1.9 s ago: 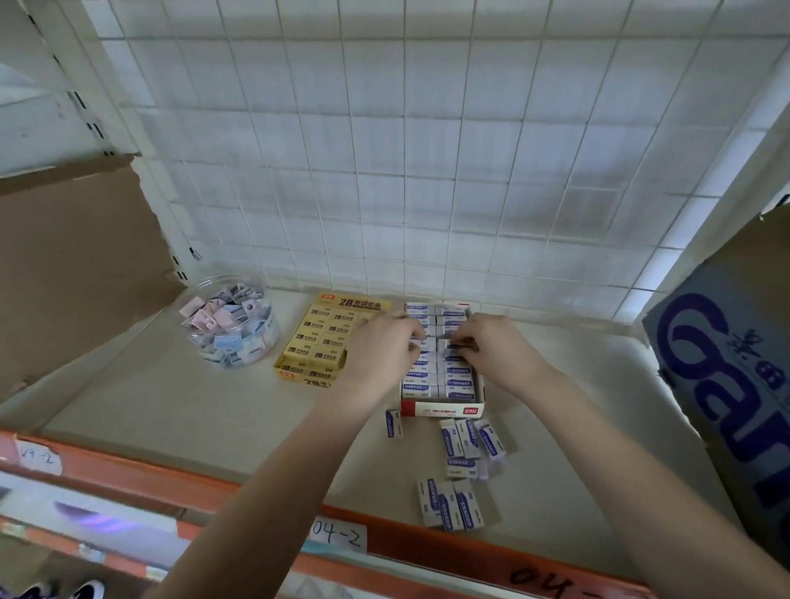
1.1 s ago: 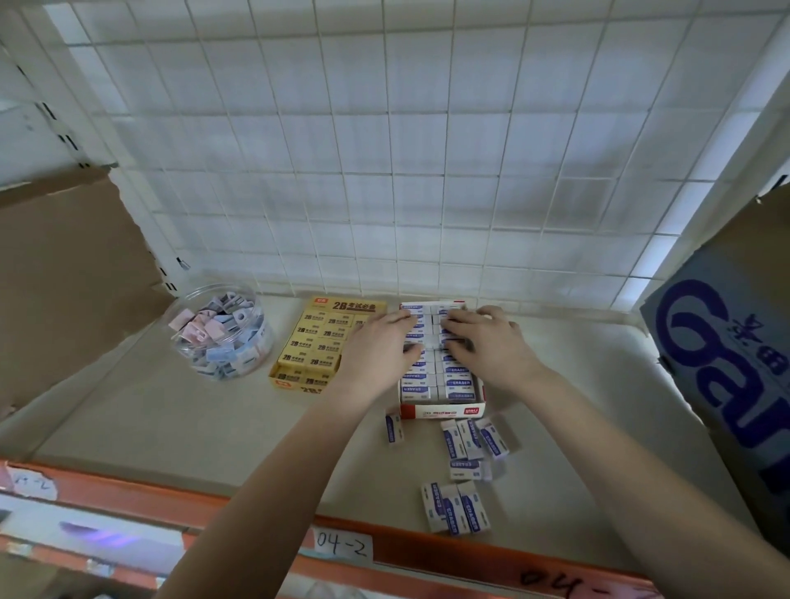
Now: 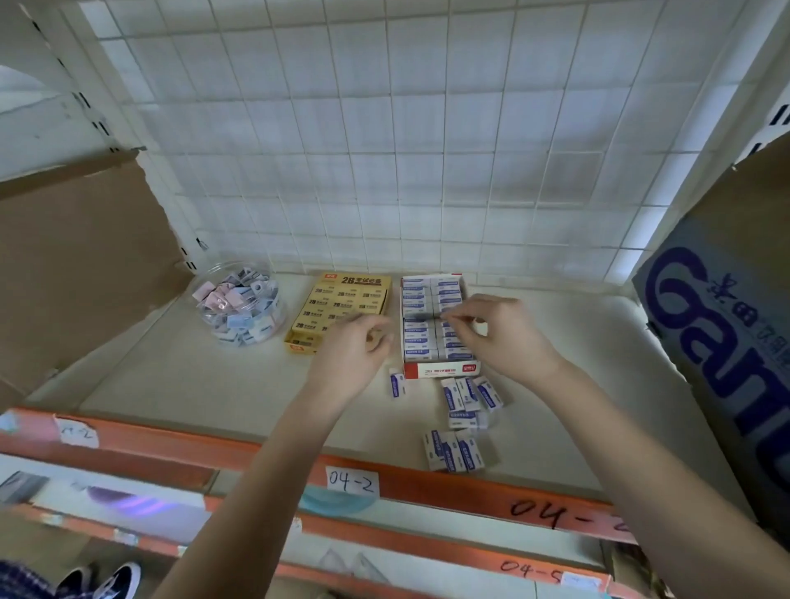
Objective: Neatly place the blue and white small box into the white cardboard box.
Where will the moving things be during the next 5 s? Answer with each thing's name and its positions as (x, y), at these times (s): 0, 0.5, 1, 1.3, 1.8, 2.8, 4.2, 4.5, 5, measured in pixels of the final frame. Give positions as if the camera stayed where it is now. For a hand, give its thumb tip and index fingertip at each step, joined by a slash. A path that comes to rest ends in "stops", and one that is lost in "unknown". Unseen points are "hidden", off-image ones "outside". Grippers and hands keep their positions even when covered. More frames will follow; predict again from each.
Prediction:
blue and white small box: (397, 385) (396, 384) (388, 389) (394, 370) (417, 324) (418, 326) hidden hidden hidden
blue and white small box: (453, 395) (452, 392) (446, 400) (443, 368) (451, 325) (453, 323) hidden hidden hidden
blue and white small box: (469, 394) (469, 394) (469, 394) (469, 394) (469, 394) (469, 394) (421, 341) (418, 334) (415, 331)
blue and white small box: (489, 395) (489, 395) (489, 395) (489, 395) (489, 395) (489, 395) (500, 347) (457, 335) (450, 330)
left hand: (388, 333)/(391, 318) (413, 384)/(400, 362) (385, 399)/(392, 384) (396, 380)/(402, 360) (414, 321)/(419, 306) (410, 324)/(413, 315) (426, 350)/(431, 328) (418, 336)/(423, 317) (414, 330)/(416, 320)
right hand: (453, 319)/(443, 312) (438, 388)/(451, 378) (436, 401)/(441, 386) (437, 375)/(441, 368) (449, 321)/(449, 316) (455, 316)/(448, 307) (504, 356)/(495, 341) (463, 332)/(456, 322) (455, 326)/(448, 321)

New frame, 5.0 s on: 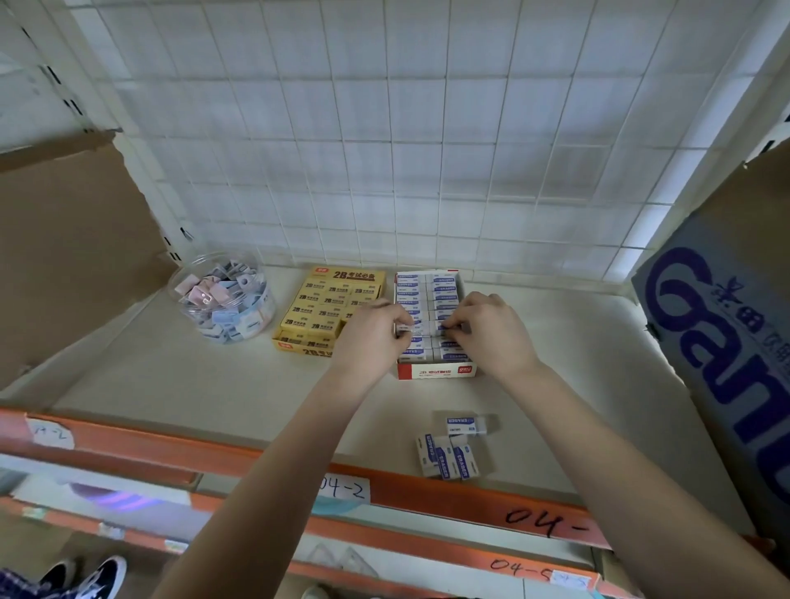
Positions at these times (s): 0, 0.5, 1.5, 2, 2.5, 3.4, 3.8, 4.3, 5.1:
blue and white small box: (464, 425) (464, 425) (465, 404) (476, 399) (498, 381) (450, 338) (446, 344) (452, 348) hidden
blue and white small box: (446, 458) (446, 458) (423, 405) (420, 399) (430, 375) (409, 339) (410, 345) (411, 347) hidden
blue and white small box: (428, 455) (428, 455) (428, 455) (428, 455) (428, 455) (428, 455) (428, 455) (424, 450) (409, 340)
blue and white small box: (464, 458) (464, 458) (464, 458) (464, 458) (464, 458) (464, 458) (464, 458) (467, 446) (451, 340)
left hand: (407, 328)/(410, 317) (409, 347)/(416, 331) (434, 415)/(444, 375) (421, 403)/(428, 377) (433, 384)/(443, 360) (413, 336)/(413, 322) (409, 335)/(412, 321) (420, 460)/(437, 441) (404, 343)/(412, 322)
right hand: (450, 325)/(443, 319) (466, 356)/(451, 349) (496, 403)/(462, 396) (455, 406)/(453, 383) (503, 386)/(480, 374) (443, 339)/(437, 331) (445, 332)/(439, 321) (452, 459)/(459, 427) (454, 344)/(446, 337)

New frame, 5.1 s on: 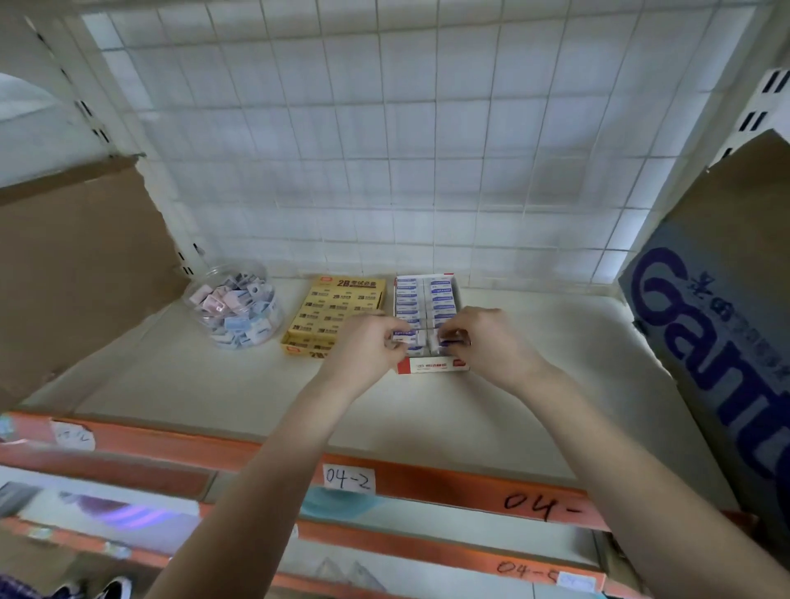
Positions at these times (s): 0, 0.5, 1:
left hand: (404, 341)/(411, 323) (414, 350)/(412, 335) (420, 339)/(406, 298)
right hand: (451, 341)/(444, 336) (453, 335)/(442, 333) (441, 333)/(451, 299)

